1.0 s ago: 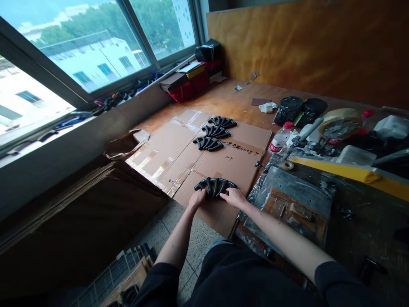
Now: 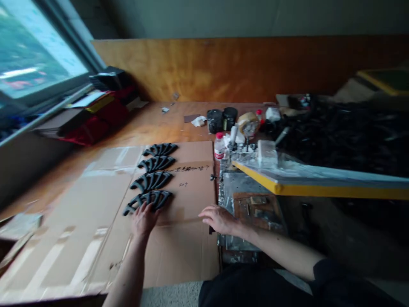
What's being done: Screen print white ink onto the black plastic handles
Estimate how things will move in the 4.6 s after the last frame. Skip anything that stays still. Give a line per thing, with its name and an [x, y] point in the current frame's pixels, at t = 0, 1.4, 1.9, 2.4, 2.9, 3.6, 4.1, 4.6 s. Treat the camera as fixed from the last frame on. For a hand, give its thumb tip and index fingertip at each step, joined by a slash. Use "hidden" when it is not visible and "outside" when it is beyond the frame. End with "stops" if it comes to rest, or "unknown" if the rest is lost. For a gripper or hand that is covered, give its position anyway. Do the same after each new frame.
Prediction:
aluminium screen printing frame with yellow edge: [313, 177] [293, 217] [270, 212] [272, 212] [304, 183] [299, 169] [299, 169] [283, 216]
ink-covered squeegee: [267, 154] [267, 154] [272, 219] [274, 224] [264, 152] stops
fanned bunch of black plastic handles: [150, 201] [159, 207] stops
black plastic handle: [212, 227] hidden hidden hidden [285, 220] [216, 218] [237, 250] [237, 250]
black plastic handle: [307, 219] [307, 219] [307, 219] [307, 219] [307, 219] [307, 219] [273, 214] hidden
left hand: [161, 209]/[154, 204] [247, 207]/[244, 202] [240, 215]/[233, 206] [241, 216]/[234, 206] [245, 181]/[249, 178] [217, 216]/[218, 225] [224, 192]/[219, 192] [246, 212]/[244, 204]

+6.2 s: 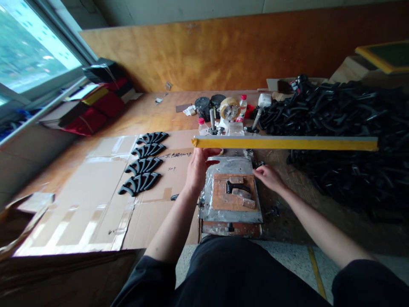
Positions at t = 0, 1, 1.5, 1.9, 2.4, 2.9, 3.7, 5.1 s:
aluminium screen printing frame with yellow edge: [268, 142] [205, 160] stops
loose heap of black plastic handles: [351, 181] [351, 181] [348, 183] [339, 173] [324, 171] [331, 160] [319, 173] [315, 189]
right hand: [256, 169]/[259, 172] [351, 199]/[347, 198] [382, 193]/[378, 197] [371, 187]/[360, 186] [324, 174]/[319, 172] [357, 145]/[351, 141] [315, 154]/[315, 153] [316, 188]/[305, 187]

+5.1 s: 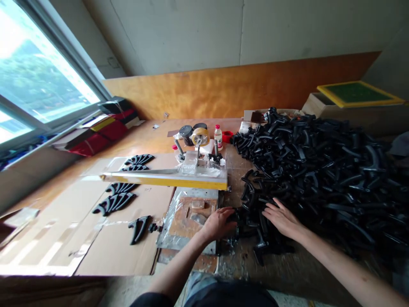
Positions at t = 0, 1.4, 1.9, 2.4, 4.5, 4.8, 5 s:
aluminium screen printing frame with yellow edge: [176, 177] [196, 207] [202, 213] [201, 214] [205, 170] [200, 214] [199, 214]
ink-covered squeegee: [190, 160] [190, 160] [185, 200] [176, 223] [154, 188] stops
loose heap of black plastic handles: [257, 217] [171, 215] stops
left hand: [234, 225]/[234, 211] [140, 195]/[156, 196] [170, 216]/[172, 209] [170, 217]/[172, 209] [133, 172]/[154, 177] [149, 205]/[161, 203] [168, 218]/[170, 209]

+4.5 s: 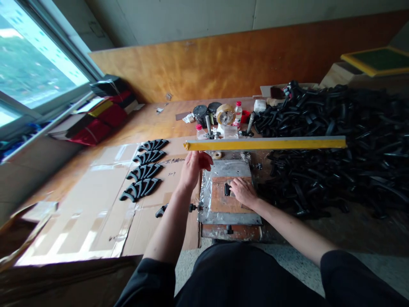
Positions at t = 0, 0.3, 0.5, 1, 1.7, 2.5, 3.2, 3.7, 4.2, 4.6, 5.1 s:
aluminium screen printing frame with yellow edge: [256, 143] [246, 189] [240, 190] [239, 190] [258, 154] [251, 147] [259, 143] [240, 189] [240, 191] [241, 191] [261, 154]
ink-covered squeegee: [231, 132] [231, 132] [231, 132] [232, 186] [230, 136] [230, 136] [230, 136] [230, 136] [234, 190] [232, 185] [231, 138]
black plastic handle: [229, 189] hidden hidden hidden [231, 187] [193, 204] [156, 220] stops
left hand: [195, 145]/[209, 152] [205, 182]/[210, 181] [213, 196]/[210, 188] [212, 196]/[210, 190] [193, 154]/[205, 153] unknown
right hand: [230, 190]/[231, 190] [267, 163]/[264, 160] [236, 168]/[234, 154] [239, 192]/[235, 194] unknown

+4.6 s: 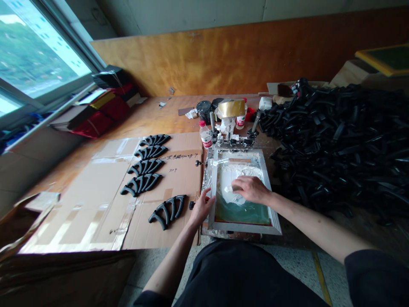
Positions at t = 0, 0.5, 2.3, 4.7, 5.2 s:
aluminium screen printing frame with yellow edge: [242, 190] [264, 154] [247, 190] [224, 141] [224, 141]
ink-covered squeegee: [237, 187] [236, 134] stops
black plastic handle: [173, 207] [173, 207] [173, 207] [173, 207] [162, 210]
black plastic handle: hidden hidden hidden [148, 234] [134, 240]
left hand: [215, 196]/[211, 189] [190, 148]/[209, 148] [208, 185]/[212, 182] [151, 224]/[161, 228] [145, 231]/[155, 239]
right hand: [234, 190]/[230, 186] [258, 164]/[260, 168] [271, 169]/[265, 168] [163, 236]/[163, 238] [175, 210]/[174, 207]

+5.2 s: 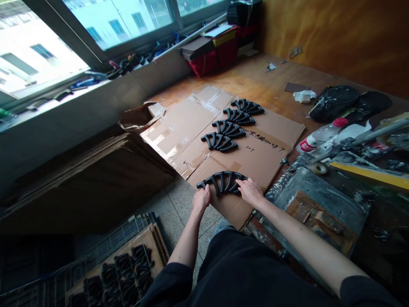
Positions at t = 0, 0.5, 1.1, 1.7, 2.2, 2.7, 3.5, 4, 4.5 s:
aluminium screen printing frame with yellow edge: [371, 171] [371, 171] [371, 171] [371, 171] [371, 171] [371, 171] [351, 251] [328, 234] [328, 236]
ink-covered squeegee: outside outside outside outside outside outside outside [344, 241] [346, 255]
black plastic handle: [241, 178] [243, 181] [243, 185] [243, 185] [247, 190] [250, 192] [257, 196] stops
black plastic handle: [231, 181] [232, 174] [226, 170] [229, 169] [231, 173] stops
black plastic handle: [222, 181] [226, 172] [220, 166] [222, 164] [225, 169] stops
black plastic handle: [215, 182] [219, 170] [215, 162] [211, 161] stops
black plastic handle: [208, 183] [212, 168] [208, 159] stops
black plastic handle: [201, 186] [204, 166] [200, 158] stops
black plastic handle: hidden hidden hidden hidden outside [327, 227] hidden hidden hidden
left hand: [209, 184]/[209, 194] [210, 165]/[202, 172] [218, 177]/[216, 167] [230, 179]/[225, 168] [253, 184]/[248, 181] [341, 180]/[329, 179] [337, 219]/[326, 212] [299, 214]/[295, 199] [300, 215]/[295, 200]
right hand: [239, 189]/[237, 185] [228, 187]/[230, 178] [225, 187]/[226, 176] [403, 279]/[386, 269] outside [336, 231]/[336, 234] outside [347, 244]/[335, 237] [334, 249]/[328, 241]

